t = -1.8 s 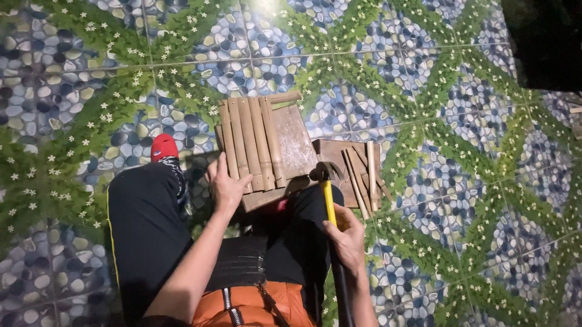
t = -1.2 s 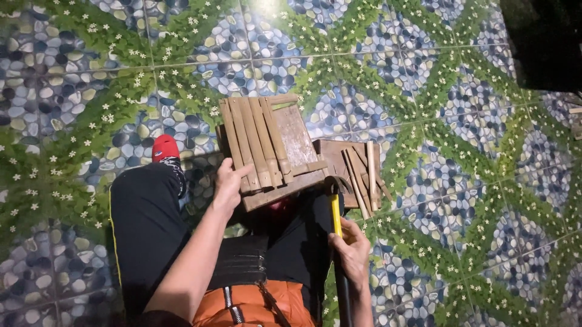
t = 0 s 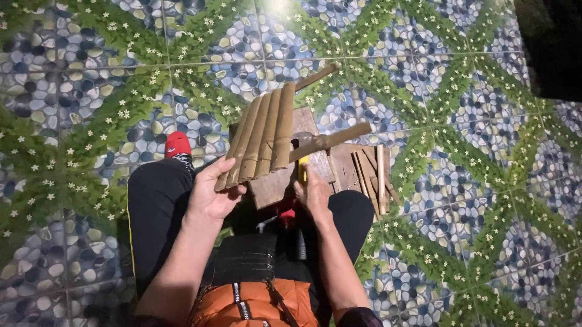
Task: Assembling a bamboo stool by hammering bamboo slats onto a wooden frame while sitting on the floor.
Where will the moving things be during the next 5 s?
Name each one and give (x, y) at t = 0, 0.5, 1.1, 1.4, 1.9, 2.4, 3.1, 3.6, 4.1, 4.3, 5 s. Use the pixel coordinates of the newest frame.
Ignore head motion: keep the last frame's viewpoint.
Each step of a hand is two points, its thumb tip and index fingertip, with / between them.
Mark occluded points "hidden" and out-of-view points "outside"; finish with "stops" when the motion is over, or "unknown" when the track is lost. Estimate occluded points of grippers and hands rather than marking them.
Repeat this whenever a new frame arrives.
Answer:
bamboo slat panel: (262, 136) (266, 154) (283, 192) (286, 191) (302, 178) (316, 187) (328, 203) (314, 186) (294, 167) (283, 176) (286, 206)
left hand: (233, 161)/(238, 152) (230, 170)/(240, 147) (247, 184)/(268, 167) (252, 157)/(274, 155) (215, 186)/(247, 165) (259, 212)/(258, 184) (268, 235)/(265, 210) (256, 202)/(254, 210) (242, 160)/(241, 165) (236, 156)/(234, 158) (267, 161)/(263, 139)
right hand: (296, 183)/(303, 168) (366, 180)/(341, 157) (351, 178)/(340, 168) (350, 189)/(338, 179) (356, 202)/(347, 192) (361, 226)/(361, 206) (376, 237)/(367, 219) (359, 227)/(353, 207) (354, 210)/(344, 203) (346, 197)/(344, 178) (295, 202)/(294, 191)

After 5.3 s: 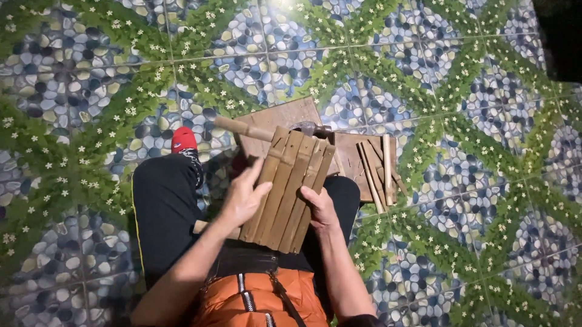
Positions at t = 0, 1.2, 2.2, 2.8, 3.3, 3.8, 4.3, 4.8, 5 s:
bamboo slat panel: (288, 190) (285, 177) (283, 170) (284, 176) (280, 175) (283, 177) stops
claw hammer with yellow and black handle: (301, 179) (301, 179) (310, 182) (371, 190) (334, 200) (323, 199) (326, 200) (325, 201) (321, 197)
left hand: (270, 185)/(263, 157) (271, 165)/(265, 149) (269, 165)/(260, 141) (276, 166)/(274, 147) (270, 163)/(270, 150) (274, 167)/(274, 151) (273, 169)/(277, 150) (289, 180)/(280, 156) (288, 178)/(280, 156)
right hand: (297, 187)/(298, 179) (302, 173)/(312, 172) (300, 188)/(306, 179) (351, 206)/(360, 190) (319, 209)/(321, 192) (311, 210)/(312, 191) (315, 210)/(313, 202) (314, 202)/(315, 193) (312, 198)/(313, 189)

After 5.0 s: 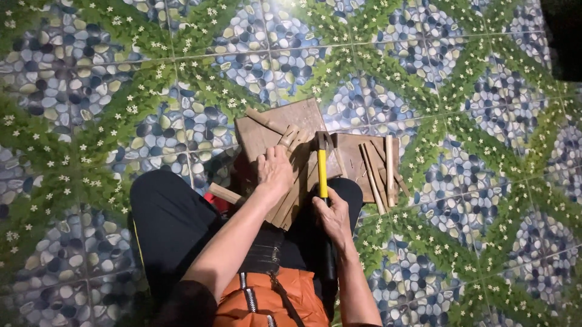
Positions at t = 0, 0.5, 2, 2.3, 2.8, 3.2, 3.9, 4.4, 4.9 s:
claw hammer with yellow and black handle: (324, 200) (323, 184) (328, 149) (337, 131) (342, 120) (342, 119) (345, 134) (351, 153) (347, 161)
right hand: (315, 200)/(316, 191) (315, 184)/(313, 177) (316, 155)/(318, 154) (331, 141)/(336, 141) (331, 124)/(337, 126) (328, 122)/(334, 124) (338, 140)/(340, 140) (346, 153)/(344, 155) (342, 162)/(341, 161)

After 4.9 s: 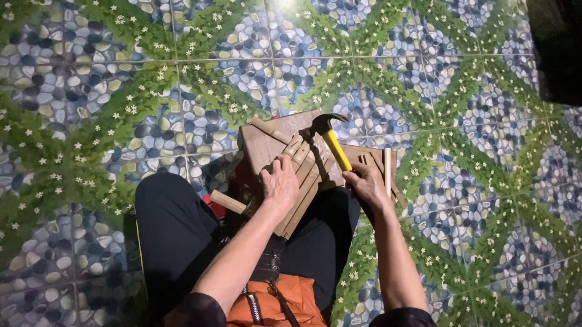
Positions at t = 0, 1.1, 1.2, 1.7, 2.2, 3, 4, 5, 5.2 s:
claw hammer with yellow and black handle: (349, 173) (338, 138) (338, 142) (345, 178) (342, 190) (328, 195) (335, 195) (333, 185) (328, 188)
left hand: (286, 180)/(286, 161) (295, 191)/(285, 157) (295, 192)/(287, 158) (296, 189)/(285, 161) (291, 191)/(287, 171) (292, 188)/(289, 168) (293, 191)/(286, 172) (299, 185)/(284, 162) (303, 181)/(293, 158)
right hand: (344, 174)/(343, 173) (330, 142)/(333, 142) (330, 146)/(331, 145) (335, 177)/(337, 175) (331, 193)/(334, 182) (315, 200)/(318, 192) (325, 196)/(329, 184) (329, 182)/(329, 170) (322, 186)/(322, 175)

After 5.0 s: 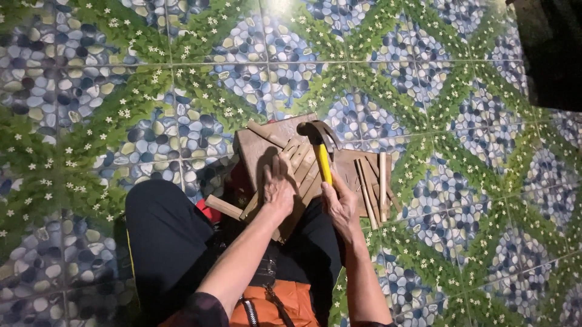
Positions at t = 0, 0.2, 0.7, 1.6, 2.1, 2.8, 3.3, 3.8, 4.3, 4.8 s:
left hand: (295, 188)/(280, 165) (299, 183)/(289, 161) (302, 181)/(287, 158) (293, 183)/(284, 165) (297, 183)/(284, 168) (296, 190)/(283, 169) (299, 185)/(285, 162) (299, 183)/(285, 160) (299, 181)/(285, 159) (296, 149)/(293, 138)
right hand: (325, 185)/(325, 172) (318, 188)/(318, 177) (321, 186)/(322, 170) (312, 187)/(311, 175) (312, 185)/(311, 173) (314, 189)/(315, 176) (328, 188)/(327, 174) (326, 181)/(319, 176) (329, 183)/(323, 179) (331, 187)/(326, 180)

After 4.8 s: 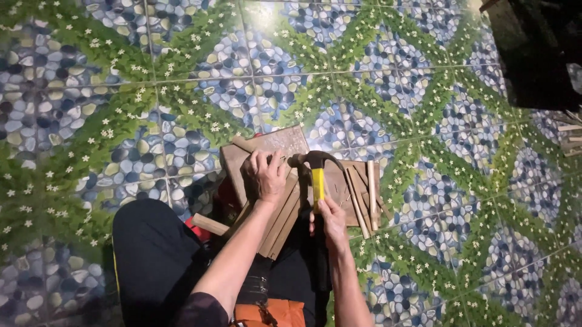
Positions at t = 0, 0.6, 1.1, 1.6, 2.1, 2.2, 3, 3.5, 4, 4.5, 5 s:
claw hammer with yellow and black handle: (320, 208) (319, 206) (315, 204) (316, 201) (313, 202) (312, 204) (305, 206) (319, 211) (307, 213) stops
left hand: (284, 162)/(281, 151) (282, 160)/(281, 161) (280, 158)/(277, 161) (279, 159)/(277, 162) (282, 160)/(278, 163) (281, 161)/(277, 162) (282, 159)/(277, 163) (269, 182)/(266, 171) (274, 180)/(270, 170) (272, 180)/(270, 169) (284, 182)/(270, 169)
right hand: (320, 200)/(315, 193) (318, 200)/(313, 193) (311, 203)/(309, 188) (310, 198)/(310, 183) (307, 201)/(307, 186) (305, 203)/(305, 188) (301, 204)/(299, 190) (312, 205)/(313, 197) (295, 207)/(300, 184) (295, 200)/(304, 174) (299, 202)/(305, 178)

